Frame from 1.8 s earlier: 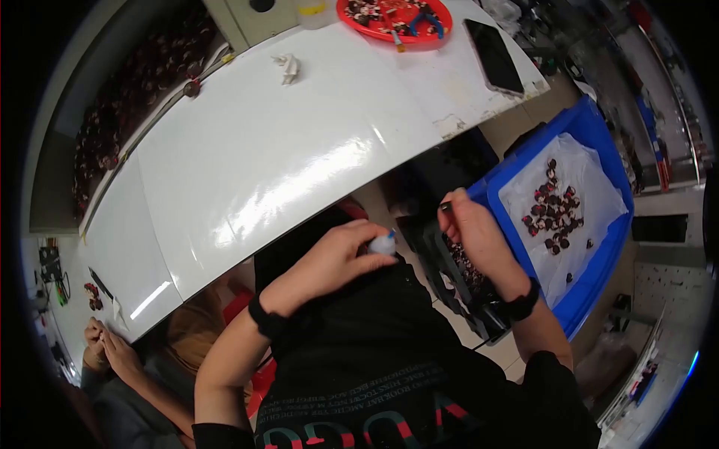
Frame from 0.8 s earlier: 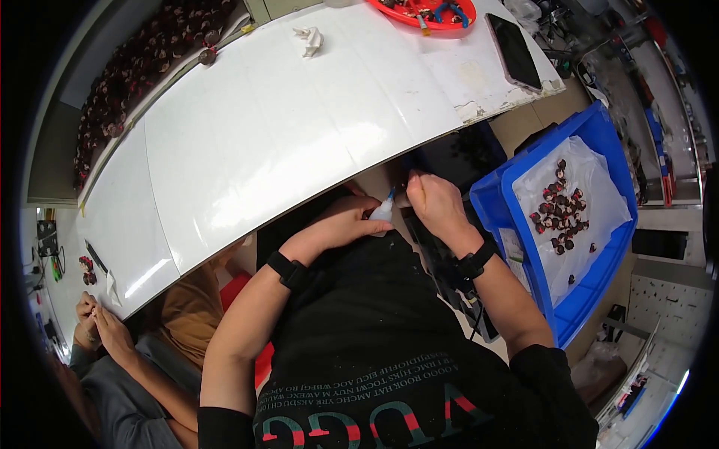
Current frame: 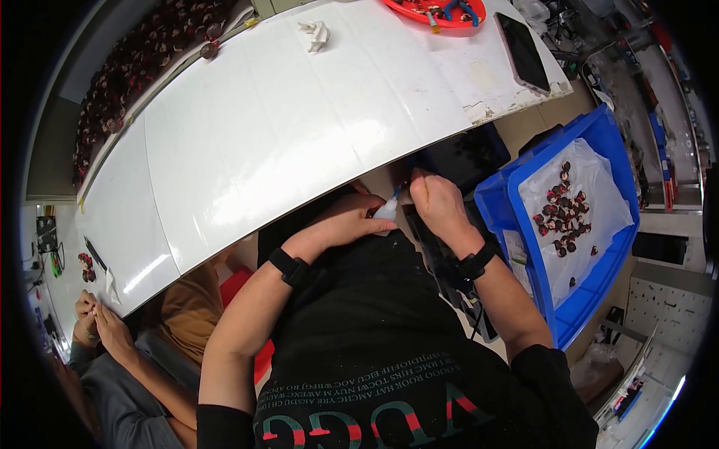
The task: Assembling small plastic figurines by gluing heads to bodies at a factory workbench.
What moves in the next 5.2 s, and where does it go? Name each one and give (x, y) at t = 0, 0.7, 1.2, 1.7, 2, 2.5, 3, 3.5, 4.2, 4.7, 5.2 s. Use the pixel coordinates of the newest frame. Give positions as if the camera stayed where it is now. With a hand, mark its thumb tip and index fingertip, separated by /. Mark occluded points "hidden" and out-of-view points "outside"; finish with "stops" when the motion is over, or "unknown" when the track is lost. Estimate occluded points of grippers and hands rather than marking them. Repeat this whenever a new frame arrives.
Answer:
translucent glue bottle with blue needle tip: (386, 211) (387, 211) (388, 211) (387, 211) (388, 211) (388, 211) (388, 212) (388, 211) (389, 210) (444, 191) (360, 94)
red lighter: (415, 174) (414, 176) (413, 176) (412, 177) (412, 179) (412, 180) (412, 180) (411, 181) (417, 180) (475, 194) (482, 183)
left hand: (394, 230)/(384, 217) (395, 227)/(383, 216) (396, 228)/(384, 217) (395, 227)/(383, 218) (396, 229)/(384, 216) (396, 229)/(384, 215) (396, 229)/(385, 216) (396, 228)/(384, 218) (396, 227)/(386, 216) (454, 223)/(448, 186) (383, 112)/(365, 101)
right hand: (417, 176)/(417, 188) (417, 175)/(419, 190) (415, 176)/(416, 188) (414, 176)/(416, 188) (414, 177)/(416, 189) (415, 176)/(418, 189) (414, 176)/(416, 188) (414, 177)/(413, 187) (420, 173)/(422, 185) (485, 166)/(463, 197) (495, 153)/(468, 183)

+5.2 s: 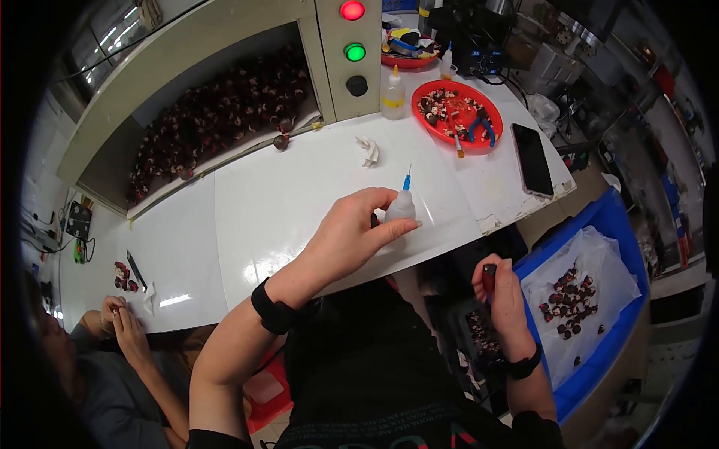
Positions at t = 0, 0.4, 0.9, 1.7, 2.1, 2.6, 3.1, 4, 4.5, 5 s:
translucent glue bottle with blue needle tip: (401, 210) (392, 216) (393, 224) (359, 216) (337, 201) (308, 209) (289, 220) (319, 234) (325, 248) (345, 192)
red lighter: (489, 280) (430, 205) stops
brown-haired figurine head: (374, 220) (362, 229) hidden hidden hidden hidden hidden hidden hidden (282, 253)
left hand: (416, 227)/(404, 214) (411, 233)/(395, 224) (403, 242)/(389, 210) (348, 232)/(379, 220) (313, 219)/(358, 213) (278, 221)/(333, 218) (278, 228)/(309, 211) (309, 246)/(332, 227) (322, 257)/(345, 242) (272, 236)/(285, 213)
right hand: (499, 255)/(477, 279) (421, 204)/(437, 199) (379, 216)/(424, 214) (337, 187)/(381, 199) (387, 130)/(391, 177) (366, 144)/(367, 141) (363, 158)/(355, 154) (354, 177)/(351, 207) (308, 205)/(302, 207) (339, 172)/(332, 172)

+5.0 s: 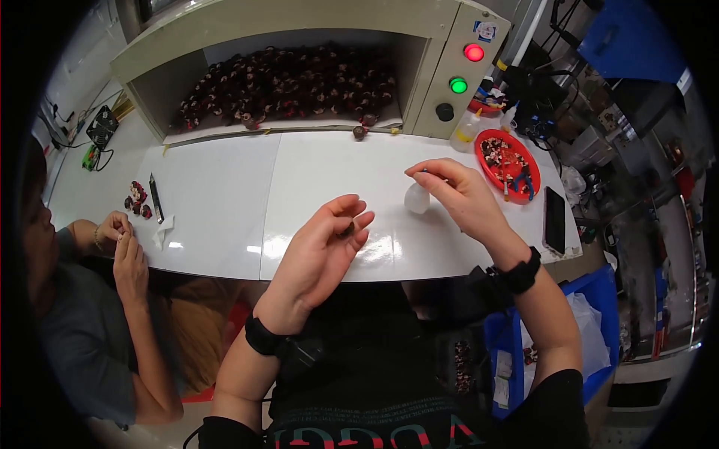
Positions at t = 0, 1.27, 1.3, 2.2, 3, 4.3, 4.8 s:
translucent glue bottle with blue needle tip: (418, 196) (428, 144) (428, 144) (428, 144) (428, 144) (428, 144) hidden
brown-haired figurine head: (346, 230) (372, 249) (374, 251) (377, 240) (379, 244) stops
left hand: (347, 211)/(359, 196) (350, 250)/(367, 228) (354, 252)/(371, 230) (361, 249)/(374, 227) (366, 256)/(372, 233) (373, 262)/(369, 237) (367, 256)/(377, 232)
right hand: (423, 178)/(412, 176) (428, 237)/(428, 225) (416, 249)/(416, 233) (377, 258)/(387, 231) (379, 261)/(384, 232) (392, 263)/(388, 238) (386, 263)/(390, 235)

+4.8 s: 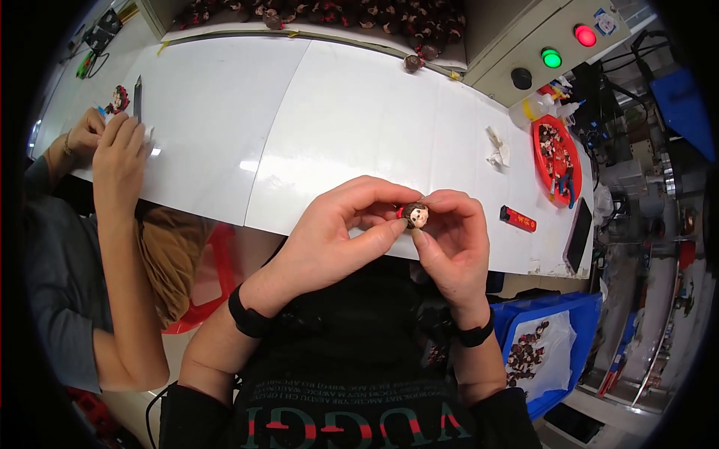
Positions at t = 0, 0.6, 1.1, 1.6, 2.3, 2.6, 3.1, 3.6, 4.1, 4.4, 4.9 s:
brown-haired figurine head: (415, 214) (415, 218) (413, 216) (413, 228) (518, 268) hidden hidden hidden hidden hidden hidden
brown-haired figurine head: hidden hidden hidden hidden hidden hidden hidden hidden (360, 114) (359, 163) (376, 187)
left hand: (393, 225)/(413, 195) (395, 222)/(421, 200) (401, 211)/(425, 203) (396, 219)/(423, 208) (401, 223)/(413, 212) (332, 181)/(341, 170) (349, 192)/(349, 181) (345, 196)/(346, 182) (328, 160)/(328, 106) (337, 161)/(362, 135) (359, 190)/(380, 163)
right hand: (412, 236)/(428, 204) (406, 240)/(431, 208) (398, 240)/(428, 210) (406, 246)/(430, 218) (509, 281)/(524, 261) (551, 345)/(560, 341) (433, 58)/(432, 54) (382, 16)/(382, 11) (367, 126)/(366, 97) (367, 182)/(370, 150) (392, 202)/(389, 178)

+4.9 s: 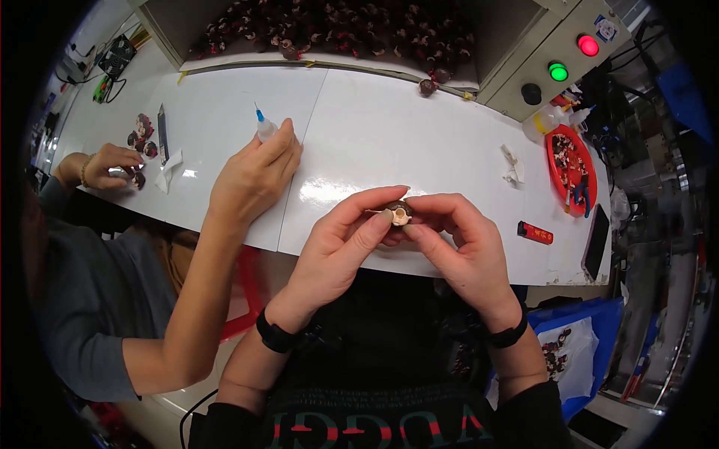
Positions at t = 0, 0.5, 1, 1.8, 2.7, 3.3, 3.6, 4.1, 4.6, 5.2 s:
brown-haired figurine head: (399, 213) (404, 219) (419, 224) (422, 230) (421, 227) (414, 231) (414, 233) stops
left hand: (383, 218)/(401, 190) (390, 221)/(405, 193) (400, 223)/(417, 209) (405, 245)/(427, 207) (404, 241)/(426, 206) (410, 243)/(421, 209) (416, 248)/(419, 211) (420, 250)/(423, 222) (419, 254)/(419, 227) (422, 248)/(422, 221)
right hand: (414, 227)/(411, 204) (425, 225)/(417, 212) (420, 244)/(429, 212) (417, 251)/(430, 216) (419, 243)/(432, 218) (417, 248)/(433, 221) (437, 241)/(433, 219) (442, 241)/(438, 226) (435, 244)/(436, 232) (441, 239)/(438, 226)

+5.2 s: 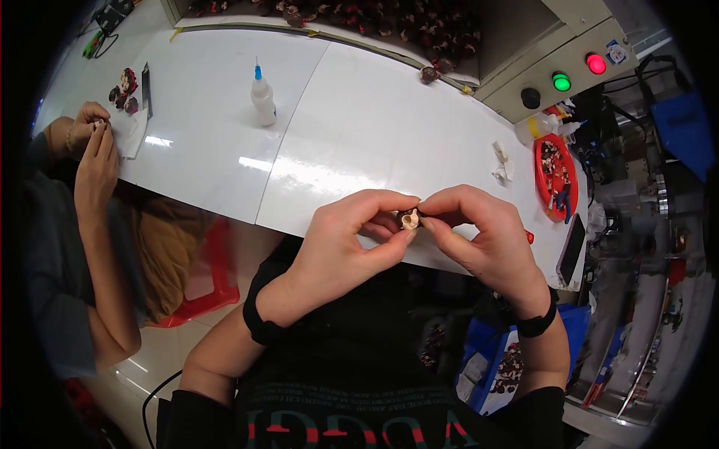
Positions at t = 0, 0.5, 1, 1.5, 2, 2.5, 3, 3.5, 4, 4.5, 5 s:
translucent glue bottle with blue needle tip: (263, 101) (263, 101) (263, 101) (263, 101) (263, 101) (263, 101) (262, 100) (297, 91) (453, 152) (446, 219) (439, 218)
brown-haired figurine head: (409, 219) (404, 219) (393, 195) (390, 192) (394, 192) (356, 179) (321, 184) (326, 181) (349, 178) (357, 190) (358, 191)
left hand: (411, 232)/(413, 205) (404, 226)/(409, 207) (387, 197)/(400, 172) (386, 199)/(393, 172) (391, 198)/(399, 173) (345, 176)/(365, 156) (309, 179)/(327, 162) (310, 179)/(338, 155) (339, 186)/(349, 153) (351, 205)/(353, 167) (351, 207)/(353, 169)
right hand: (431, 225)/(430, 211) (425, 228)/(422, 213) (431, 196)/(428, 183) (407, 200)/(412, 186) (412, 199)/(417, 186) (390, 94)/(396, 79) (268, 118)/(280, 74) (282, 116)/(297, 98) (425, 179)/(440, 159) (423, 247)/(437, 211) (417, 244)/(431, 209)

